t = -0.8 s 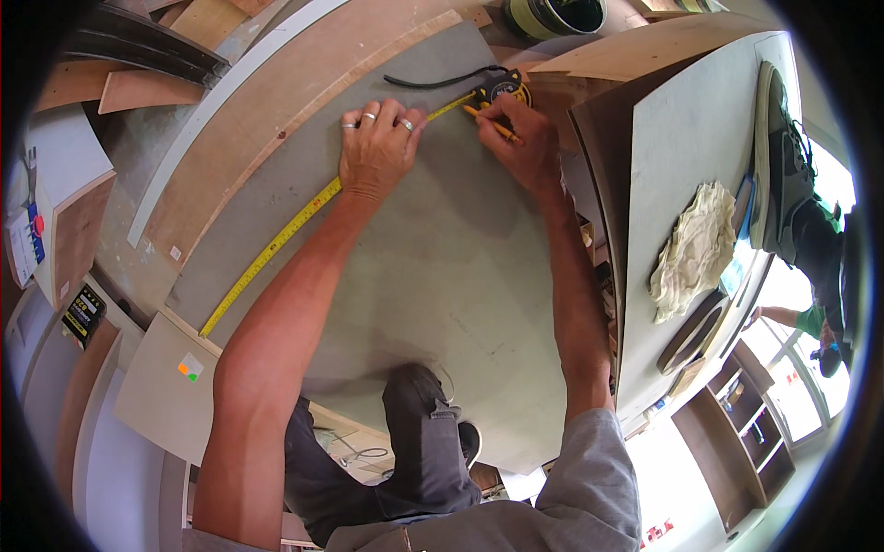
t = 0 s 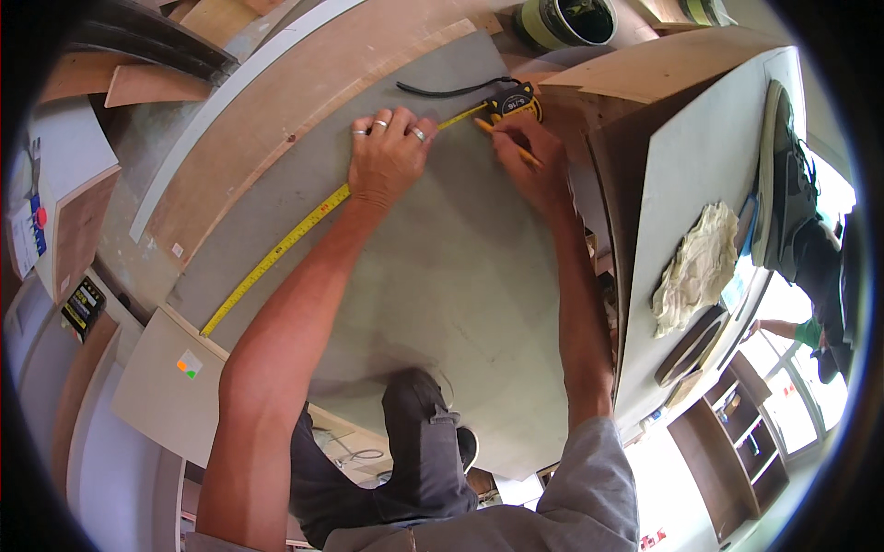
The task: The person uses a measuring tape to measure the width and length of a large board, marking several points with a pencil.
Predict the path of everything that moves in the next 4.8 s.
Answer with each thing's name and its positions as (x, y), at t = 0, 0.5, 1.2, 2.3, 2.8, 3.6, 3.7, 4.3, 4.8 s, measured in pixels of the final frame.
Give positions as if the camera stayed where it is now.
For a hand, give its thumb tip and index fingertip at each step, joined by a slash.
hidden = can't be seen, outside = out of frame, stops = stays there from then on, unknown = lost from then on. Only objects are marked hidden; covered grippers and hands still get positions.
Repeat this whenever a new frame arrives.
yellow and black tape measure: (514, 102) (511, 114) (417, 222) (246, 505) (227, 512) (268, 534) (251, 521) (264, 521) (326, 540)
yellow-orange pencil: (507, 142) (535, 97) (439, 193) hidden hidden hidden hidden hidden hidden
left hand: (430, 136)/(426, 126) (432, 137)/(427, 129) (374, 245)/(383, 229) (224, 500)/(243, 493) (213, 511)/(220, 504) (266, 538)/(269, 532) (255, 524)/(259, 520) (271, 527)/(272, 515) (341, 548)/(337, 533)
right hand: (497, 140)/(500, 128) (497, 128)/(520, 93) (418, 231)/(427, 190) (267, 524)/(233, 498) outside unknown

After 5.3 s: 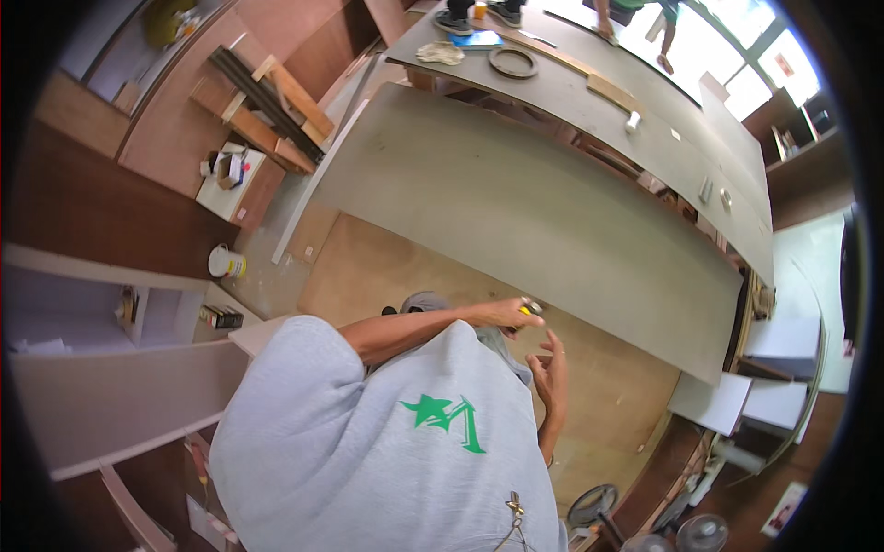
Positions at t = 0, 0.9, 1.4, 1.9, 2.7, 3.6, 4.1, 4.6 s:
yellow and black tape measure: (526, 309) (414, 280) (408, 368) (444, 439) (398, 520) hidden hidden hidden
left hand: (544, 323)/(535, 317) (426, 278)/(435, 285) (389, 324)/(407, 321) (408, 303)/(420, 303) (509, 345)/(503, 337) (636, 319)/(626, 315) (589, 270)/(577, 273) (576, 215)/(569, 209)
right hand: (528, 360)/(552, 332) (393, 298)/(422, 261) (389, 371)/(432, 366) (437, 425)/(454, 453) (399, 513)/(397, 535) (600, 444)/(608, 454) (669, 321)/(675, 315) (627, 226)/(631, 216)

